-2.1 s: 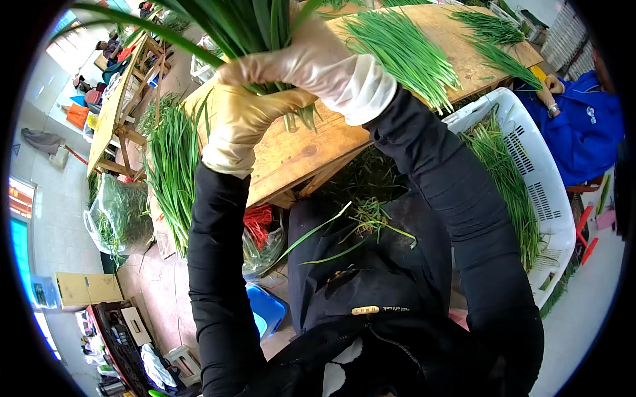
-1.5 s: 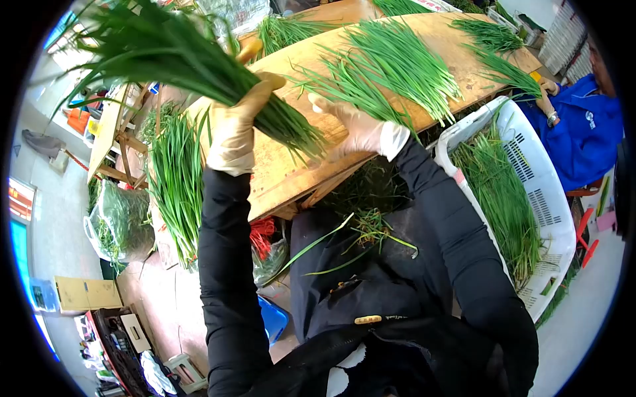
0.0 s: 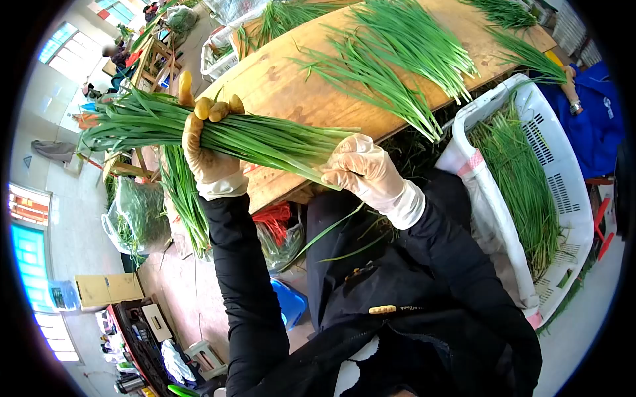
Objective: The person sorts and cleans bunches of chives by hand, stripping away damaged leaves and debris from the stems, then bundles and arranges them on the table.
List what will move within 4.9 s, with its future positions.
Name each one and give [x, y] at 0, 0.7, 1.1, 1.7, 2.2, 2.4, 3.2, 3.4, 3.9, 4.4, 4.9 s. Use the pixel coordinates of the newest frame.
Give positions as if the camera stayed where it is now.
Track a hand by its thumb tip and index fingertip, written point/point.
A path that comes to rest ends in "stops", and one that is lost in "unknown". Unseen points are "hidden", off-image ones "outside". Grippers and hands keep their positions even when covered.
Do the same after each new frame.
thick bunch of chives: [221, 134] [238, 155] [228, 173] [216, 189] [242, 189] [251, 189] [231, 178] [188, 119] [224, 71] [298, 123] [318, 111]
left hand: [196, 122]/[186, 81] [210, 157]/[185, 122] [193, 188]/[170, 158] [179, 216]/[146, 185] [191, 188]/[175, 156] [205, 174]/[196, 140] [213, 180]/[196, 152] [233, 115]/[221, 73] [265, 79]/[259, 69] [328, 209]/[300, 175] [310, 214]/[266, 175]
right hand: [325, 183]/[332, 177] [373, 170]/[363, 179] [388, 225]/[381, 133] [345, 193]/[334, 173] [348, 189]/[347, 176] [353, 186]/[344, 181] [384, 218]/[384, 143] [304, 168]/[309, 110] [298, 169]/[296, 165] [318, 207]/[311, 210] [298, 195]/[282, 157]

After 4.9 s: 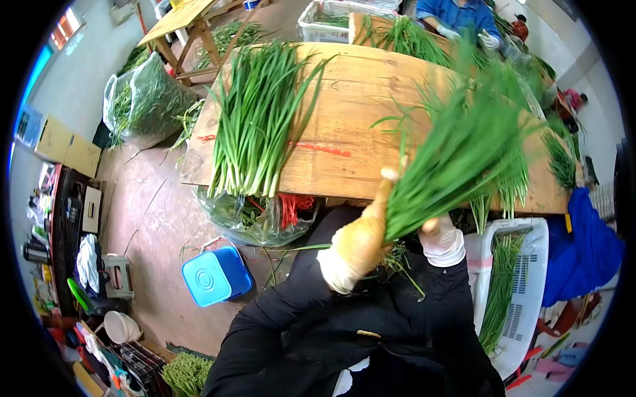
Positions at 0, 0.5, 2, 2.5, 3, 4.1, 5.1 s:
thick bunch of chives: [452, 164] [273, 105] [310, 84] hidden hidden hidden hidden
loose bunch of chives: [463, 159] [463, 159] [467, 160] [427, 172] [456, 184] [439, 173] [432, 184]
left hand: [384, 236]/[376, 178] [252, 165]/[229, 122] [307, 182]/[317, 121] [437, 222]/[439, 222] [399, 147]/[391, 134] [417, 218]/[420, 221] [435, 229]/[439, 222]
right hand: [422, 225]/[405, 175] [268, 66]/[257, 71] [490, 208]/[497, 200] [445, 229]/[436, 228] [477, 240]/[471, 237] [470, 226]/[457, 224] [463, 217]/[467, 220]

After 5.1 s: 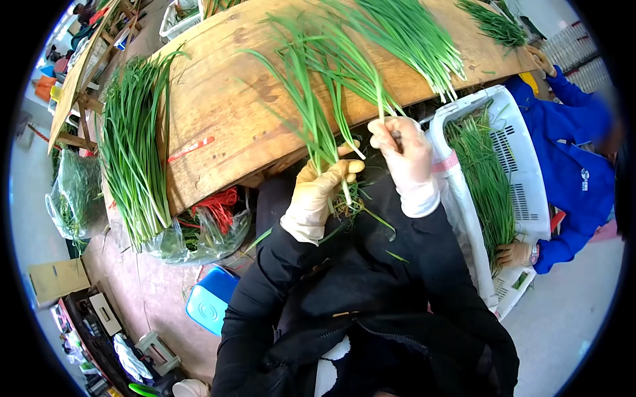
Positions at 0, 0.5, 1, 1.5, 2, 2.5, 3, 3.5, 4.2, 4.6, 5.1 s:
loose bunch of chives: [310, 114] [286, 128] [299, 126] [290, 107] [304, 123] [280, 113] [293, 116] [306, 134] [296, 129] [297, 125] [323, 135]
left hand: [340, 165]/[347, 151] [320, 172]/[331, 157] [329, 171]/[340, 160] [330, 152]/[337, 139] [344, 164]/[347, 153] [323, 155]/[318, 136] [335, 159]/[338, 152] [337, 179]/[338, 172] [342, 173]/[346, 162] [347, 176]/[349, 165] [355, 194]/[362, 193]
right hand: [373, 131]/[381, 132] [348, 172]/[365, 171] [370, 149]/[379, 149] [390, 130]/[383, 140] [350, 174]/[352, 177] [375, 227]/[379, 223] [370, 154]/[375, 155] [393, 140]/[390, 134] [363, 192]/[372, 192] [369, 187]/[376, 191] [378, 196]/[374, 202]

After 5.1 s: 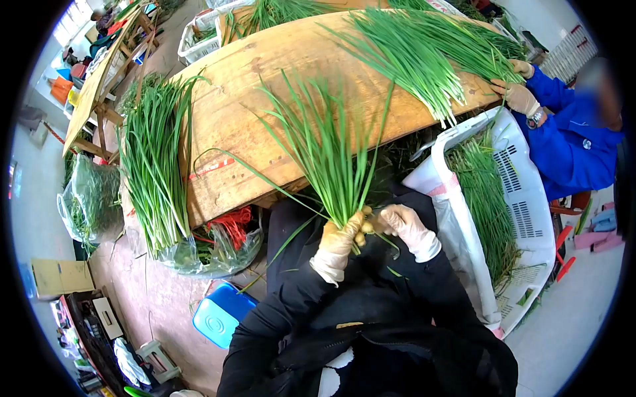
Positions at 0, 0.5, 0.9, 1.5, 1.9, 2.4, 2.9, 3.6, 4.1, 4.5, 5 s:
loose bunch of chives: [333, 161] [344, 171] [348, 163] [346, 173] [340, 168] [294, 133] [287, 151] [301, 158] [305, 157] [304, 157] [299, 151]
broad bunch of chives: [409, 62] [409, 62] [409, 62] [409, 62] [409, 62] [412, 59] [351, 97] [357, 102] [368, 108] stops
left hand: [361, 214]/[367, 213] [375, 248]/[380, 246] [366, 225]/[373, 231] [363, 225]/[368, 230] [351, 229]/[361, 243] [319, 148]/[341, 155] [327, 184]/[337, 179] [342, 192]/[346, 180] [334, 200]/[340, 191] [336, 194]/[345, 183] [334, 190]/[343, 175]
right hand: [382, 216]/[378, 223] [341, 211]/[320, 204] [407, 109]/[405, 100] [306, 78]/[324, 71] [375, 43]/[357, 50] [421, 91]/[435, 69] [380, 109]/[394, 83] [402, 128]/[404, 107] [362, 199]/[363, 200] [361, 203]/[352, 215] [404, 120]/[410, 106]

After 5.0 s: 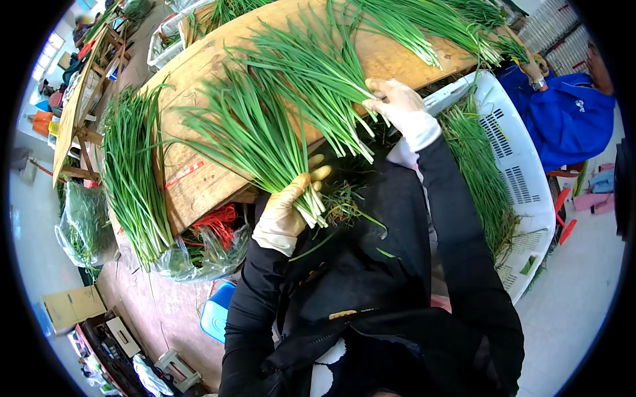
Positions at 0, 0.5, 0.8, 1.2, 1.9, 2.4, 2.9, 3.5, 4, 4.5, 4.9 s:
loose bunch of chives: [260, 144] [247, 138] [249, 141] [259, 146] [238, 141] [265, 132] [272, 128] [279, 126] [280, 126] [279, 126] [288, 143]
left hand: [300, 179]/[311, 161] [293, 175]/[304, 156] [298, 182]/[306, 162] [311, 188]/[310, 168] [276, 171]/[288, 160] [317, 162]/[319, 151] [322, 164]/[319, 152] [317, 169]/[322, 161] [317, 170]/[322, 164] [324, 173]/[325, 158] [329, 216]/[335, 197]
right hand: [371, 94]/[376, 79] [362, 117]/[369, 112] [326, 199]/[322, 190] [320, 196]/[329, 196] [363, 244]/[376, 241] [366, 132]/[380, 131] [359, 127]/[372, 133] [339, 172]/[344, 180] [359, 134]/[368, 147] [325, 183]/[335, 183] [316, 180]/[309, 167]

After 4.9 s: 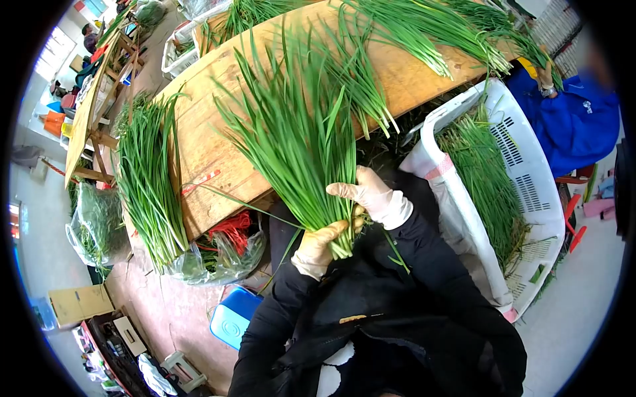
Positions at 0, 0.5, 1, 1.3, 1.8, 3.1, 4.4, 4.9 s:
loose bunch of chives: [303, 154] [300, 168] [296, 174] [292, 166] [292, 176] [306, 179] [279, 169] [275, 168]
single chive stalk: hidden hidden hidden hidden hidden [355, 188] [402, 195] [367, 230]
left hand: [342, 225]/[349, 207] [337, 236]/[344, 216] [336, 231]/[340, 218] [340, 234]/[338, 205] [330, 254]/[347, 228] [339, 244]/[352, 216] [320, 226]/[325, 196] [306, 229]/[320, 200]
right hand: [330, 190]/[324, 178] [355, 183]/[349, 185] [365, 203]/[356, 200] [337, 241]/[339, 202] [361, 216]/[349, 208] [363, 171]/[356, 165] [398, 241]/[404, 238] [395, 249]/[394, 260]

